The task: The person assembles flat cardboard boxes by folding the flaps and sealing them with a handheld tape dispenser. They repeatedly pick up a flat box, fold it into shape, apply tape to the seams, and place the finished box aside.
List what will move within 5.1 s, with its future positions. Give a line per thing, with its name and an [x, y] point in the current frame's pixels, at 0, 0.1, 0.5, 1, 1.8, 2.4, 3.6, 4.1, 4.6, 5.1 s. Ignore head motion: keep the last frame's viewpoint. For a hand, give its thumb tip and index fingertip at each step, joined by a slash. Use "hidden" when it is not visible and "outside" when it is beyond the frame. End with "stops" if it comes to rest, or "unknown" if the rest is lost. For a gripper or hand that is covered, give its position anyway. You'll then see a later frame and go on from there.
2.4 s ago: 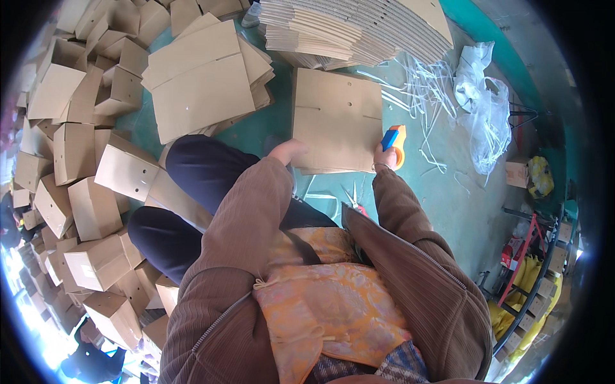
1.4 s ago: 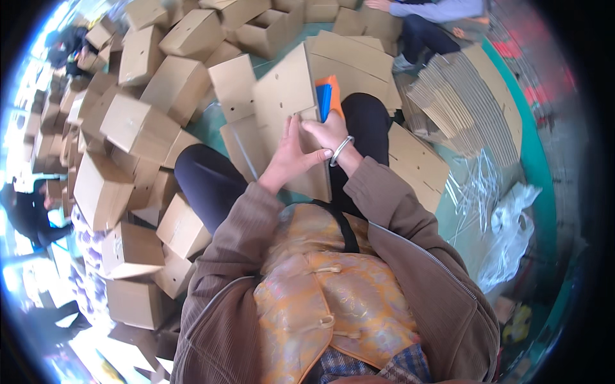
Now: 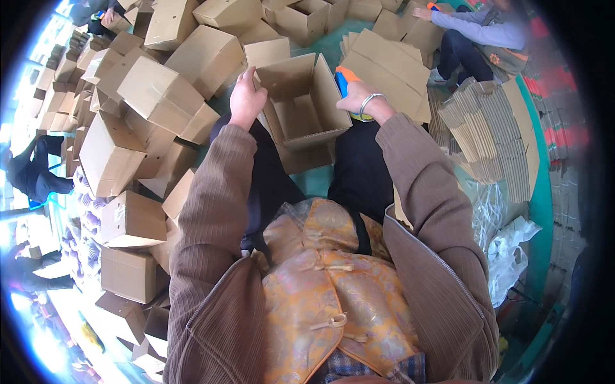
blue and orange tape dispenser: [346, 83] [344, 83] [347, 85] [341, 87] [317, 102] [299, 87] [315, 76] [318, 78] [338, 96] [332, 151]
brown cardboard box: [301, 101] [301, 101] [307, 99] [303, 100] [289, 103] [299, 110] [305, 118] [307, 113] [300, 117] [305, 112]
left hand: [260, 90]/[253, 68] [262, 88]/[255, 65] [268, 82]/[270, 62] [267, 86]/[268, 66] [271, 85]/[271, 66] [267, 88]/[269, 68] [293, 128]/[295, 106] [301, 82]/[292, 75] [299, 81]/[289, 81] [300, 76]/[295, 76]
right hand: [343, 104]/[341, 73] [342, 102]/[339, 72] [344, 102]/[346, 85] [338, 101]/[333, 76] [309, 129]/[310, 120] [285, 105]/[299, 99] [312, 68]/[309, 73] [317, 72]/[312, 79] [336, 100]/[329, 104] [321, 161]/[319, 163]

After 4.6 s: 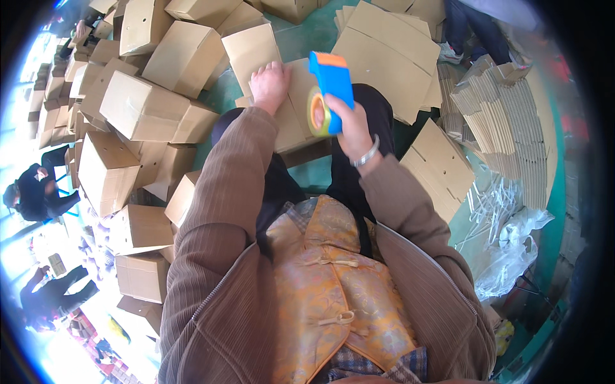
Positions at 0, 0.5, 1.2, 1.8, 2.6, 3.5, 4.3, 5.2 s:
blue and orange tape dispenser: [330, 92] [327, 155] [324, 133] [298, 110] [300, 116] [302, 119] [304, 120] [342, 206]
brown cardboard box: [293, 110] [298, 104] [292, 105] [289, 120] [277, 115] [282, 106] [287, 105] [295, 113]
left hand: [289, 69]/[279, 69] [289, 63]/[284, 63] [293, 91]/[287, 63] [286, 83]/[290, 73] [289, 65]/[293, 87] [275, 56]/[273, 60] [286, 83]/[283, 88] [302, 67]/[287, 78]
right hand: [328, 97]/[320, 101] [314, 168]/[313, 168] [320, 141]/[316, 145] [296, 121]/[298, 129] [299, 134]/[302, 135] [302, 131]/[306, 142] [301, 129]/[306, 141] [338, 212]/[341, 220]

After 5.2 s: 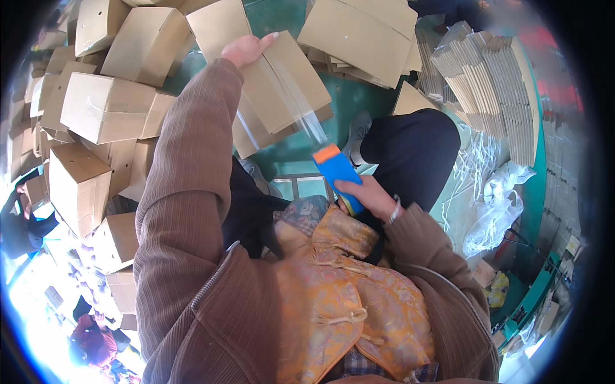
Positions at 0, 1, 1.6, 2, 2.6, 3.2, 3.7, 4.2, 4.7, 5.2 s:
blue and orange tape dispenser: [338, 178] [348, 104] [292, 26] [143, 363] [460, 153] [432, 174] [423, 195] [390, 163] [291, 91] [264, 56]
brown cardboard box: [281, 83] [267, 83] [138, 219] [139, 369] hidden hidden hidden hidden hidden hidden
brown cardboard box: [413, 101] [413, 101] [413, 101] [413, 101] [413, 101] [411, 131] [424, 142] [403, 109] [270, 111] [269, 108]
left hand: [278, 36]/[259, 50] [307, 119]/[295, 80] [200, 131]/[194, 105] [168, 352]/[150, 340] [330, 139]/[337, 125] [384, 134]/[379, 134] [411, 137]/[407, 137] [312, 122]/[310, 107] [285, 100]/[262, 85] [276, 99]/[252, 86]
right hand: [336, 184]/[339, 192] [339, 85]/[345, 83] [285, 45]/[284, 45] [180, 369]/[166, 364] [451, 151]/[444, 149] [423, 167]/[423, 177] [421, 189]/[418, 192] [446, 149]/[438, 135] [278, 131]/[279, 119] [252, 81]/[258, 74]

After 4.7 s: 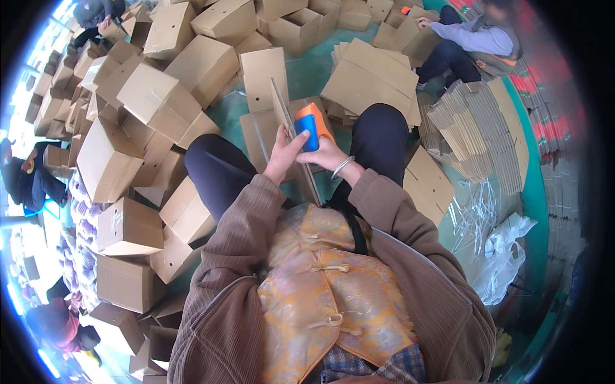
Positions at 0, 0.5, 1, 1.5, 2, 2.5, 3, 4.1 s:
blue and orange tape dispenser: [311, 126] [294, 98] [331, 76] [330, 89] [332, 88] [296, 111] [290, 110] [307, 92]
brown cardboard box: [293, 139] [290, 139] [297, 115] [295, 116] [293, 115] [282, 121] [293, 117] [301, 128]
left hand: [306, 130]/[289, 122] [299, 131]/[281, 123] [251, 114]/[250, 96] [252, 92]/[259, 87] [251, 92]/[259, 87] [254, 91]/[261, 87] [254, 95]/[257, 84] [291, 141]/[288, 115]
right hand: [297, 154]/[298, 149] [283, 114]/[288, 112] [331, 104]/[338, 93] [326, 109]/[321, 79] [329, 105]/[334, 94] [293, 136]/[293, 130] [281, 128]/[286, 124] [306, 84]/[303, 89]

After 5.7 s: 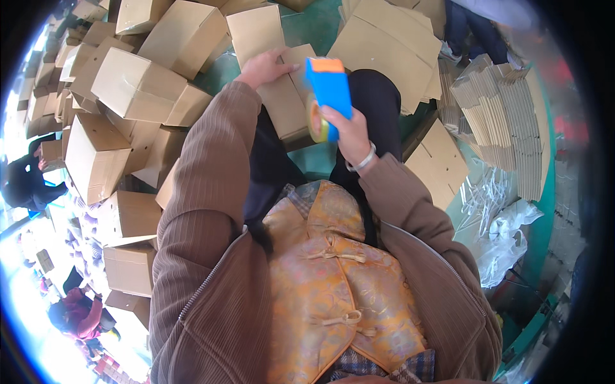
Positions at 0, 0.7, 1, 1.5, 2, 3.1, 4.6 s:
blue and orange tape dispenser: [328, 96] [328, 122] [341, 90] [307, 89] [307, 96] [304, 97] [346, 189]
left hand: [294, 66]/[285, 50] [294, 81]/[293, 54] [295, 77]/[292, 56] [282, 49]/[283, 49] [299, 39]/[296, 64] [285, 54]/[281, 62] [301, 52]/[288, 63]
right hand: [323, 114]/[319, 114] [326, 135]/[322, 135] [340, 101]/[332, 103] [304, 107]/[304, 109] [303, 118]/[303, 116] [303, 114]/[305, 120] [345, 194]/[345, 204]

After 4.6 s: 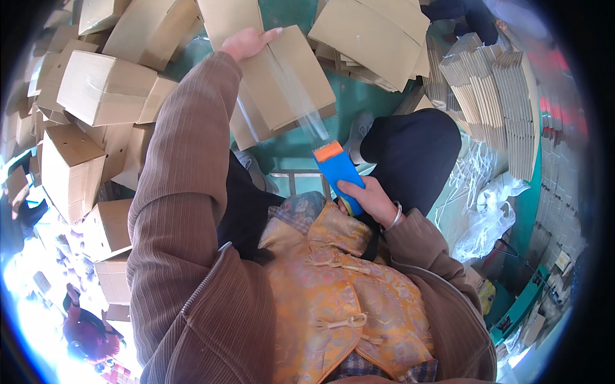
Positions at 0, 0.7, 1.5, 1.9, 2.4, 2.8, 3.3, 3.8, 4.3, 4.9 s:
blue and orange tape dispenser: [339, 176] [304, 138] [323, 31] [120, 356] [435, 109] [442, 192] [428, 192] [446, 207] [459, 107] [307, 63]
brown cardboard box: [286, 79] [282, 73] [236, 65] [101, 325] hidden hidden hidden hidden hidden hidden
brown cardboard box: [430, 106] [430, 106] [430, 106] [430, 106] [430, 106] [430, 106] [441, 150] [467, 165] [396, 94] [288, 98]
left hand: [281, 31]/[267, 43] [314, 102]/[302, 64] [230, 100]/[216, 82] [149, 326]/[132, 316] [175, 165]/[187, 147] [414, 160]/[409, 148] [384, 142]/[377, 143] [428, 148]/[424, 150] [305, 98]/[287, 62] [297, 95]/[274, 77]
right hand: [339, 182]/[338, 190] [290, 116]/[288, 120] [313, 48]/[307, 48] [163, 360]/[139, 351] [427, 122]/[419, 110] [436, 183]/[432, 191] [419, 185]/[421, 194] [447, 201]/[440, 199] [430, 131]/[426, 113] [289, 75]/[289, 72]

